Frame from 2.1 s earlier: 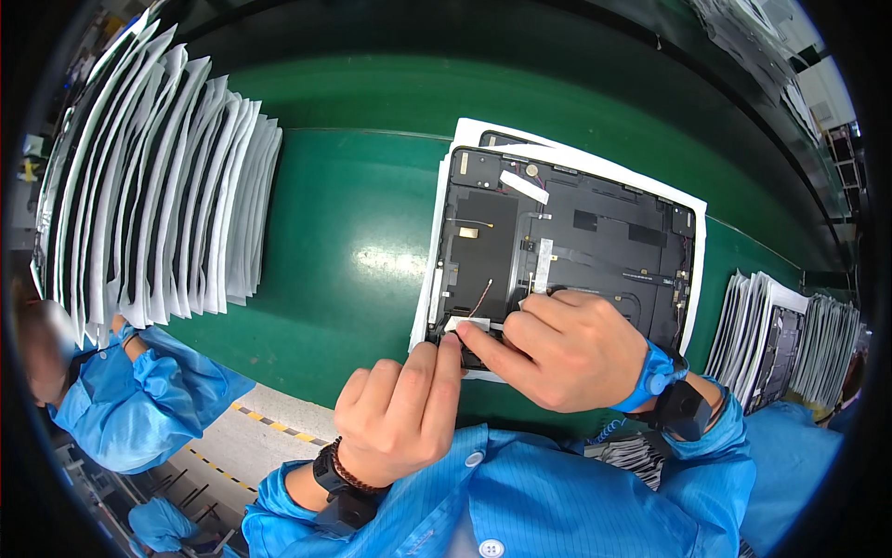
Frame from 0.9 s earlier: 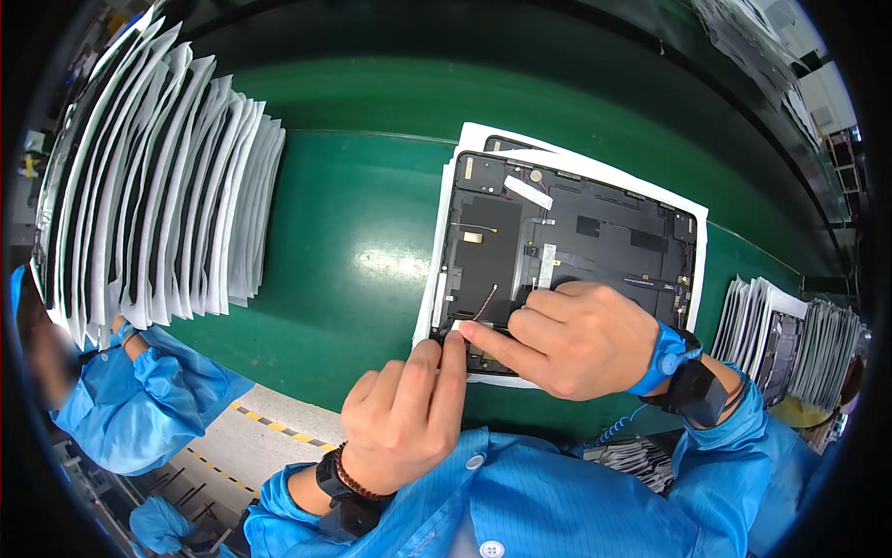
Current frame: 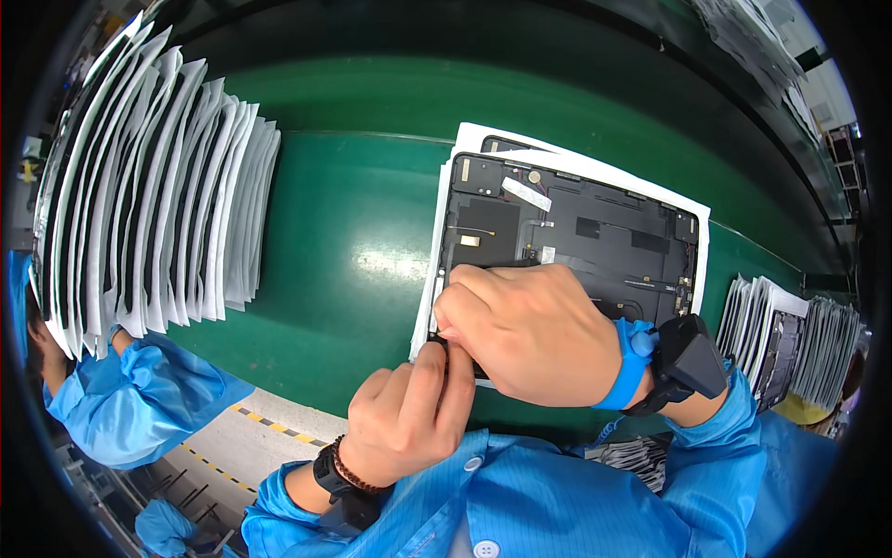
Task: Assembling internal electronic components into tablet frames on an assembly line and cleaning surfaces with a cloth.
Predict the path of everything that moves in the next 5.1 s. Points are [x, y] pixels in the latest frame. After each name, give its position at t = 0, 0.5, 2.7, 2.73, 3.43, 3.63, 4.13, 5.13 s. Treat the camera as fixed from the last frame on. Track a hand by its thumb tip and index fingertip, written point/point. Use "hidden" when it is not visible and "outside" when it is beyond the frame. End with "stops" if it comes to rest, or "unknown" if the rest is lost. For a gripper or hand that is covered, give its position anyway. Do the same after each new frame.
left hand: [425, 377]/[453, 340] [427, 375]/[452, 340] [407, 367]/[410, 349] [407, 368]/[410, 350] [409, 369]/[417, 356] [404, 376]/[412, 358] [405, 375]/[418, 352] [423, 390]/[428, 367]
right hand: [465, 336]/[476, 322] [463, 331]/[471, 316] [416, 314]/[428, 286] [415, 317]/[430, 289] [446, 312]/[456, 295] [459, 322]/[465, 307] [466, 323]/[472, 308] [467, 320]/[474, 313]

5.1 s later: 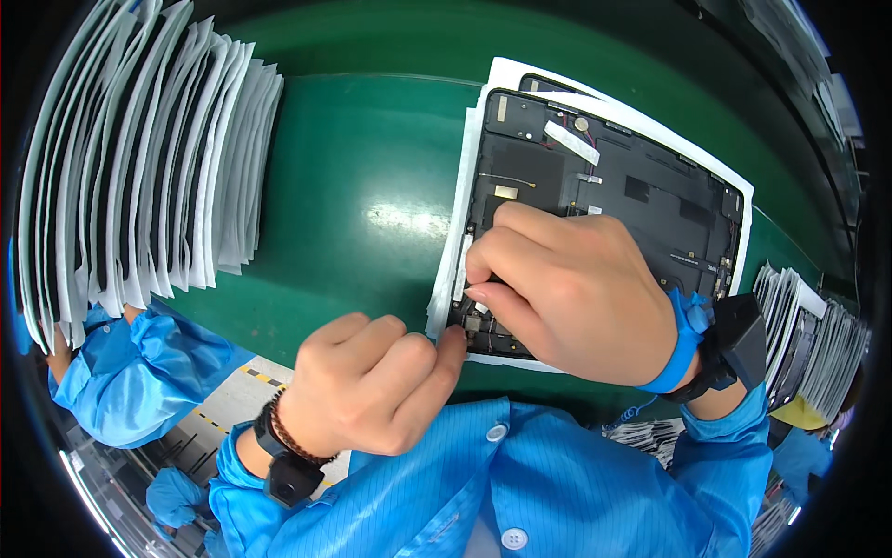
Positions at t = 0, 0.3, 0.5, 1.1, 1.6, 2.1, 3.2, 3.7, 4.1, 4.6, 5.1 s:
left hand: [441, 364]/[449, 340] [468, 357]/[451, 331] [471, 349]/[448, 329] [453, 346]/[450, 327] [434, 351]/[452, 324] [432, 351]/[447, 329] [433, 352]/[438, 334] [415, 330]/[445, 315] [429, 344]/[450, 305] [439, 351]/[461, 307] [438, 331]/[457, 290]
right hand: [496, 287]/[506, 279] [492, 286]/[498, 281] [489, 291]/[511, 282] [488, 293]/[498, 285] [493, 294]/[508, 281] [489, 301]/[508, 279] [491, 290]/[507, 278] [490, 294]/[506, 285] [492, 286]/[507, 280] [489, 277]/[510, 263] [545, 333]/[531, 304]

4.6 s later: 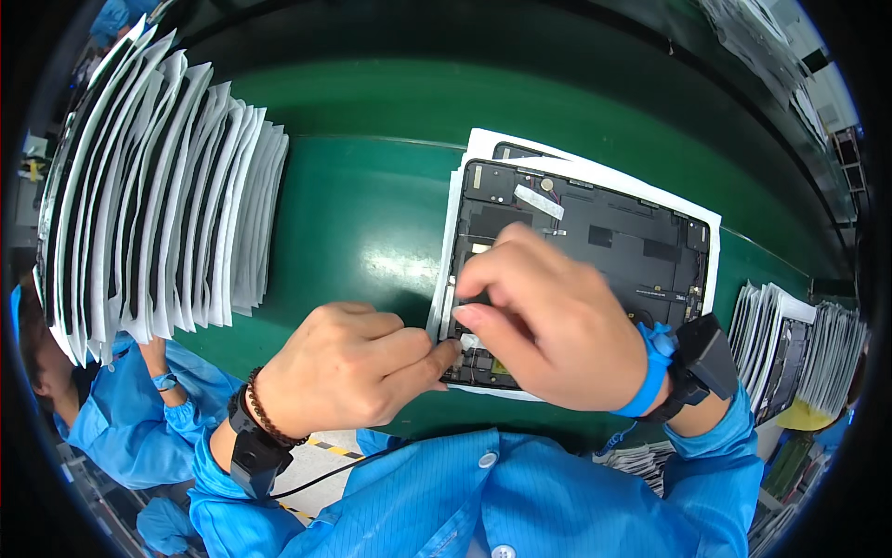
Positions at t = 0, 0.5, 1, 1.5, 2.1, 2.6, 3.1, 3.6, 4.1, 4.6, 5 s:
white striped glove: hidden hidden hidden hidden hidden hidden hidden hidden [569, 489] [402, 429] [431, 335]
left hand: [432, 386]/[450, 348] [430, 369]/[445, 334] [438, 392]/[392, 352] [424, 291]/[424, 279] [441, 184]/[439, 181] [450, 145]/[440, 137] [460, 194]/[428, 132] [382, 287]/[333, 222] unknown
right hand: [470, 322]/[487, 310] [524, 368]/[510, 343] [521, 368]/[477, 335] [527, 371]/[472, 332] [659, 297]/[696, 265] [654, 291]/[687, 255] unknown

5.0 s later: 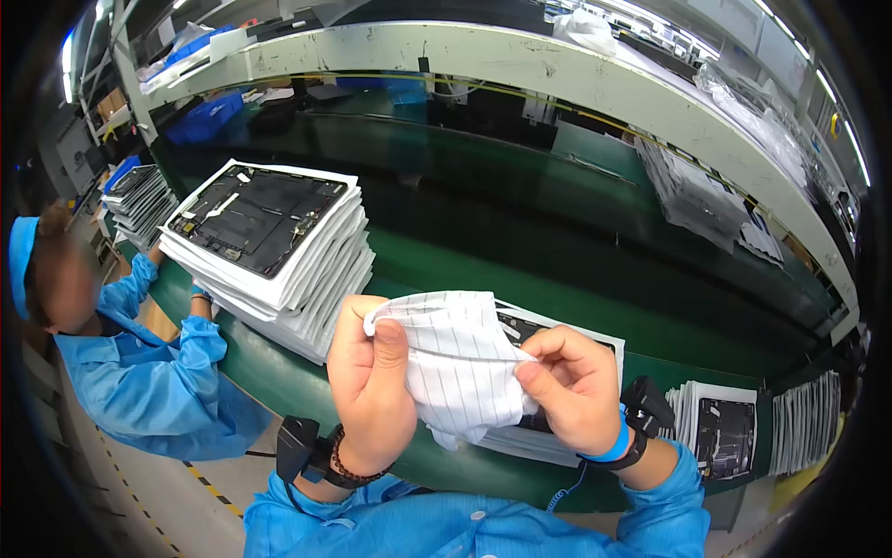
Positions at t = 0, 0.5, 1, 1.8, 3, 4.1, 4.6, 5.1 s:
white striped glove: [457, 365] [488, 369] [479, 352] [598, 59] stops
clear plastic bag of white gloves: [755, 123] [755, 123] [755, 123] [731, 105] [749, 162] [747, 166] [763, 163] [761, 164]
white striped glove: hidden hidden hidden hidden hidden hidden [812, 150] [841, 218]
left hand: [388, 323]/[400, 321] [461, 341]/[399, 284] [463, 377]/[408, 323] [424, 316]/[396, 276] [695, 175]/[719, 173] [682, 191]/[702, 190] [692, 182]/[714, 182] [693, 179]/[711, 173]
right hand: [514, 373]/[510, 358] [541, 317]/[519, 321] [523, 382]/[519, 352] [767, 124]/[762, 121] [812, 176]/[802, 166] [799, 170]/[797, 170] [832, 149]/[823, 147] unknown

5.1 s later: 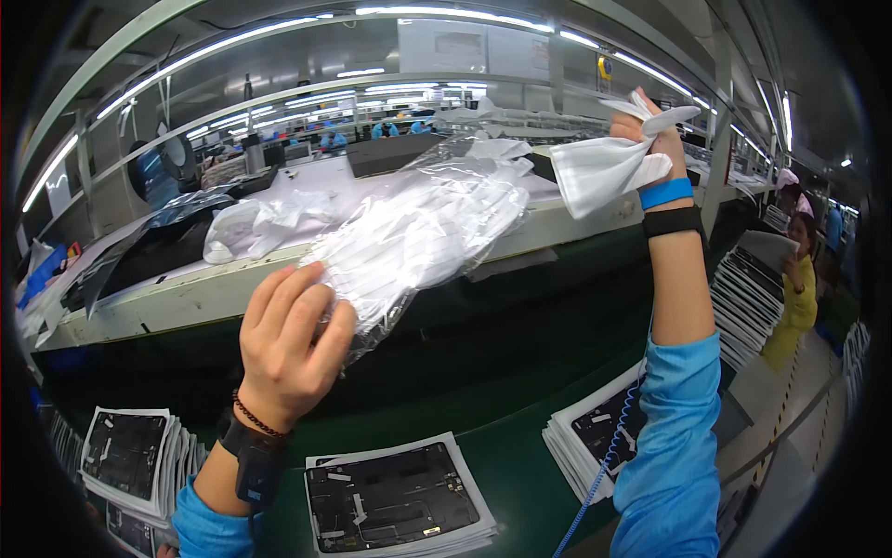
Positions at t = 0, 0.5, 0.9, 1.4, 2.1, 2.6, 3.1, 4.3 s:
clear plastic bag of white gloves: [415, 240] [420, 239] [419, 239] [426, 240] [413, 267] [407, 264] [428, 200] hidden
white striped glove: [610, 165] [574, 231] [564, 237] [566, 238] [559, 243] [580, 205] [611, 297] outside
white striped glove: hidden hidden hidden [522, 183] [519, 181] [545, 152] [578, 221] hidden
left hand: [336, 319]/[342, 307] [344, 317]/[349, 305] [348, 316]/[353, 305] [349, 325]/[357, 309] [346, 362]/[370, 360] [344, 352]/[366, 349] [511, 338]/[416, 104] outside
right hand: [643, 87]/[644, 113] [514, 162]/[509, 163] [517, 148]/[513, 168] [516, 178]/[516, 178] [527, 157]/[520, 162] [616, 108]/[609, 108] [634, 143]/[613, 144] outside

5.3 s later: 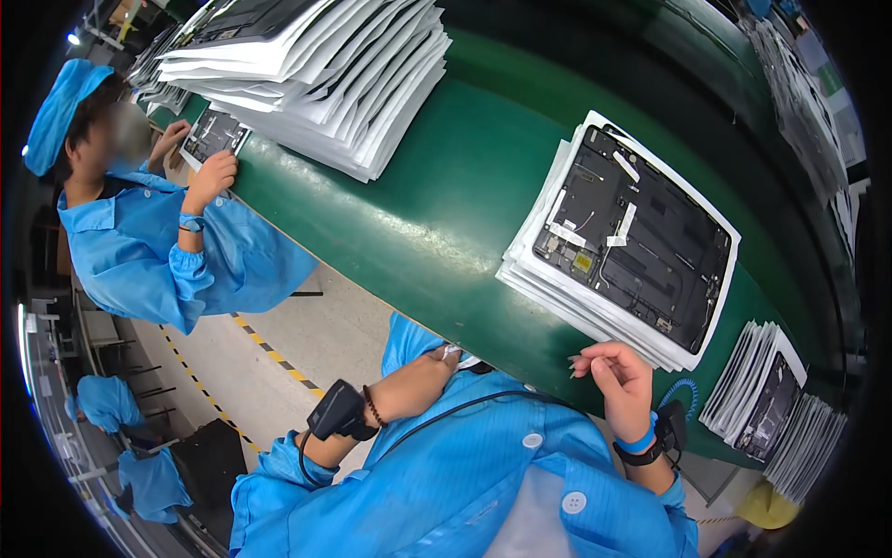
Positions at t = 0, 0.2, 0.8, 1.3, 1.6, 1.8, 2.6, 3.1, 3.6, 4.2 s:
left hand: [440, 377]/[461, 356] [430, 386]/[444, 372] [440, 354]/[450, 342] [440, 362]/[441, 349] [431, 366]/[435, 350] [430, 334]/[423, 321] [413, 352]/[412, 325] [409, 351]/[413, 338] [408, 354]/[416, 339] [511, 258]/[515, 227]
right hand: [594, 363]/[584, 353] [589, 368]/[578, 356] [571, 371]/[564, 360] [595, 375]/[592, 360] [620, 362]/[617, 349] [624, 363]/[623, 345] [648, 349]/[662, 316] [610, 237]/[610, 219] [576, 236]/[575, 219] [564, 235]/[569, 219]

